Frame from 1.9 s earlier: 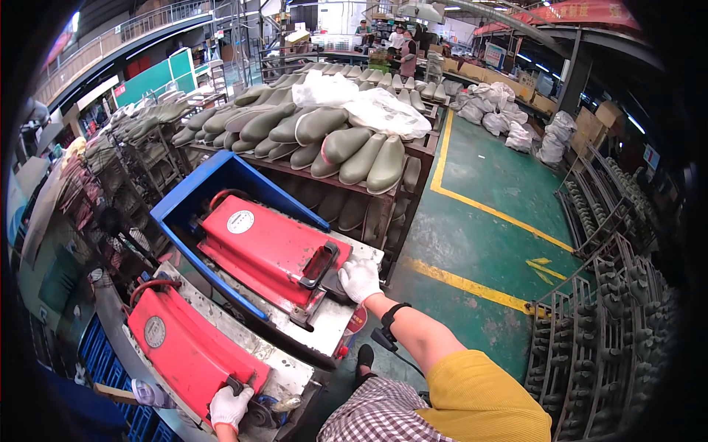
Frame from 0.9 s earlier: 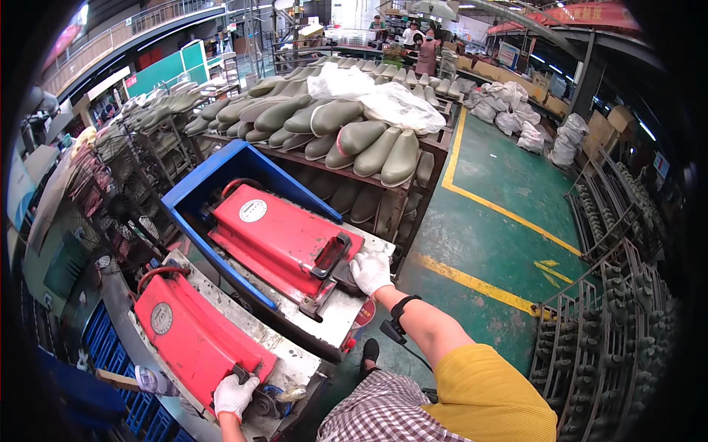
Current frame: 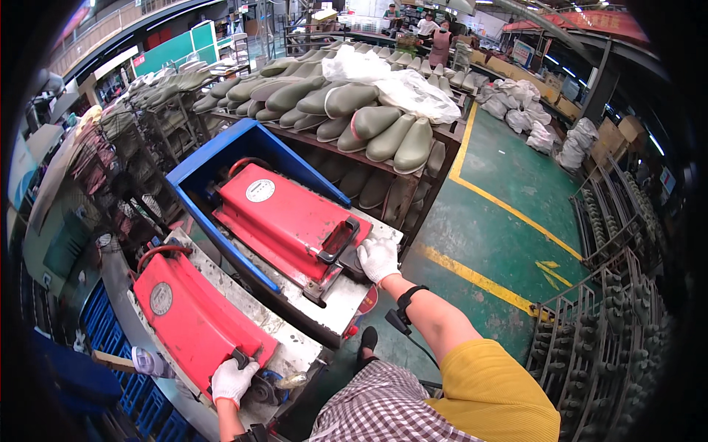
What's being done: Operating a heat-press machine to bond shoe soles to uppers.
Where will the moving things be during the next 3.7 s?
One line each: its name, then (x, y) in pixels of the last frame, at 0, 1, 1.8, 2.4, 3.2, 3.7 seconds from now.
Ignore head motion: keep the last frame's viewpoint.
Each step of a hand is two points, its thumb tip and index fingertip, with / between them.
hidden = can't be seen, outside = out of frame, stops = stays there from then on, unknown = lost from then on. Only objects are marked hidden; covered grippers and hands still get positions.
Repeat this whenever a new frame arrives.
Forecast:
red press lid: (197, 322) (195, 336) (193, 324) (181, 316) (142, 325) (142, 325)
cam latch with taped lever: (277, 387) (277, 387) (270, 402) (265, 412) (250, 419) (250, 419)
black-soled shoe: hidden hidden hidden hidden (201, 341) (214, 441)
left hand: (253, 365)/(248, 367) (261, 363)/(253, 368) (260, 364)/(252, 369) (220, 360)/(207, 357) (222, 408)/(207, 398) outside/(207, 441)
right hand: (360, 248)/(365, 250) (343, 267)/(340, 260) (278, 431)/(293, 433) (253, 396)/(259, 396) (206, 340)/(200, 315) (246, 405)/(223, 390)

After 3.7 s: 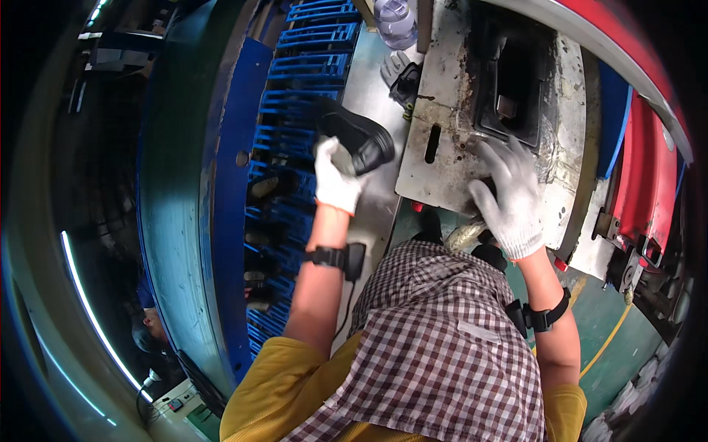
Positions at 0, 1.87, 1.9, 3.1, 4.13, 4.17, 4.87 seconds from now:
red press lid: (625, 44) (625, 44) (625, 44) (625, 44) (615, 91) (615, 92) (539, 63)
cam latch with taped lever: (473, 229) (463, 226) (463, 226) (477, 212) (477, 212) (477, 212) (486, 211)
left hand: (334, 138)/(344, 128) (296, 128)/(279, 124) (297, 131)/(281, 127) (424, 149)/(403, 88) (639, 91)/(616, 79) (629, 111)/(606, 109) (526, 176)/(509, 153)
right hand: (474, 185)/(484, 146) (470, 184)/(481, 187) (469, 184)/(481, 187) (494, 122)/(511, 87) (516, 235)/(514, 231) (501, 246)/(498, 241) (468, 213)/(460, 221)

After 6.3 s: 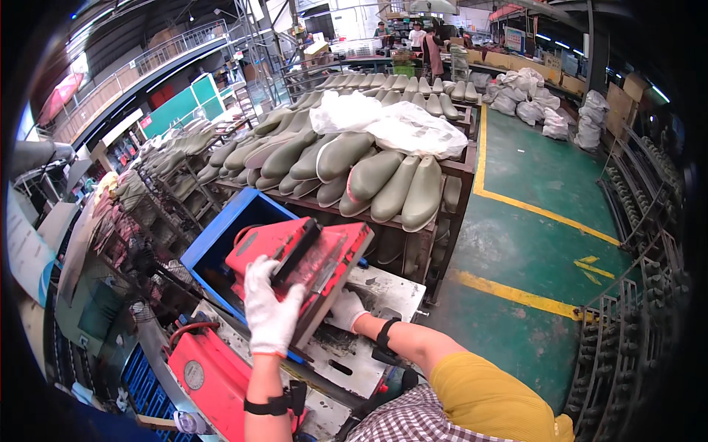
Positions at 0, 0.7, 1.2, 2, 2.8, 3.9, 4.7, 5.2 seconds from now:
red press lid: (299, 265) (288, 214) (288, 214) (288, 214) (288, 214) (288, 214) (302, 277) (301, 287)
black-soled shoe: hidden (284, 404) outside outside outside hidden hidden hidden
black-soled shoe: hidden hidden hidden hidden outside (308, 302) hidden hidden
left hand: (297, 290)/(273, 265) (297, 425)/(261, 409) outside outside outside (230, 341)/(187, 317) (300, 293)/(284, 282) (346, 334)/(338, 325)
right hand: (329, 318)/(323, 294) (325, 390)/(313, 375) outside outside/(297, 441) outside (316, 309)/(305, 287) (411, 338)/(411, 338) (408, 338)/(401, 348)

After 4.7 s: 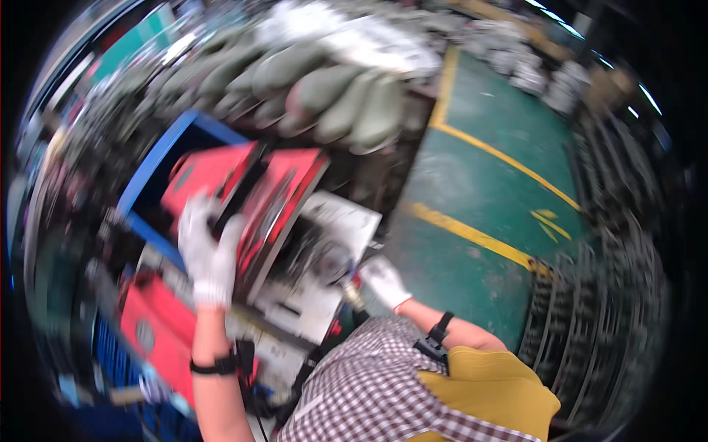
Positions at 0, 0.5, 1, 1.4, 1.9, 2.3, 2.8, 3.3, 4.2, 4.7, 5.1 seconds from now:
red press lid: (164, 337) (164, 337) (164, 337) (164, 337) hidden hidden hidden (162, 378) (168, 384) (171, 372) (173, 369)
red press lid: (246, 204) (245, 216) (242, 217) (248, 221) stops
left hand: (236, 222)/(217, 210) (293, 267)/(283, 257) (289, 266)/(280, 253) (260, 323)/(246, 305) (225, 360)/(215, 353) (244, 334)/(236, 326) (260, 355)/(252, 348) (242, 380)/(234, 377) (244, 374)/(239, 380) stops
right hand: (364, 271)/(364, 271) (360, 272)/(353, 283) (338, 217)/(339, 219) (337, 218)/(339, 220) (338, 217)/(337, 217) (337, 216)/(336, 218) (335, 214)/(335, 216) (337, 234)/(335, 225) (280, 400)/(287, 394) (271, 406)/(282, 406) (266, 401)/(271, 402)

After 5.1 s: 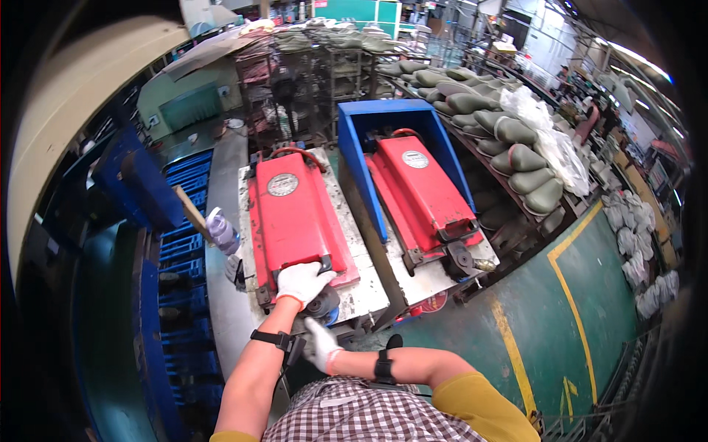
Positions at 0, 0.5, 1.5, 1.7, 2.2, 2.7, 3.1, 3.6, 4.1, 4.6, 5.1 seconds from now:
red press lid: (293, 221) (297, 211) (272, 198) (272, 198) (272, 198) (272, 198) (272, 198) (272, 198) (272, 198) (272, 198) (284, 220)
black-soled shoe: hidden hidden (288, 252) (245, 288) (195, 353) (180, 343) (180, 343) (180, 343) (180, 343) hidden hidden
black-soled shoe: hidden hidden hidden hidden hidden hidden (201, 412) (207, 387) (251, 270) (281, 237) (286, 251)
left hand: (335, 275)/(316, 278) (315, 241)/(304, 232) (251, 307)/(259, 297) (248, 306)/(264, 295) (186, 346)/(189, 348) (182, 374)/(168, 383) (186, 402)/(194, 410) (211, 406)/(214, 398) (263, 314)/(241, 291) (217, 221)/(188, 190) (296, 188)/(285, 187)
right hand: (304, 320)/(302, 326) (308, 321)/(313, 328) (310, 246)/(297, 247) (284, 305)/(281, 286) (314, 295)/(311, 289) (321, 294)/(320, 290) (324, 292)/(326, 290) (319, 294)/(323, 292) (277, 280)/(281, 259) (280, 251)/(283, 225) (351, 309)/(349, 310)

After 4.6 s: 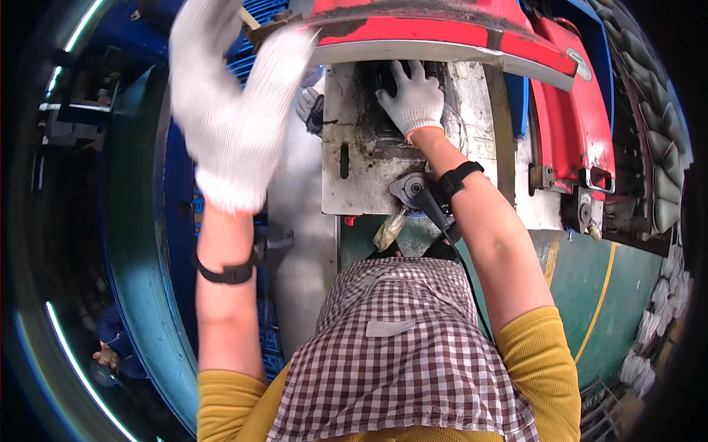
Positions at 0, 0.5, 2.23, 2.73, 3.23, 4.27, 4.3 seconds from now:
red press lid: (431, 28) (431, 59) (465, 40) outside (431, 49) (464, 74) (463, 74)
black-soled shoe: (400, 80) (417, 108) (417, 108) (397, 61) (400, 110) hidden hidden
left hand: (298, 27)/outside (481, 16)/(449, 7) outside outside (490, 15)/(452, 3) (426, 144)/(420, 133) (424, 138)/(421, 129)
right hand: (384, 94)/(397, 62) (455, 204)/(452, 204) (402, 169)/(407, 158) (390, 107)/(392, 72) (449, 127)/(451, 113) (525, 209)/(523, 199) (547, 208)/(549, 195)

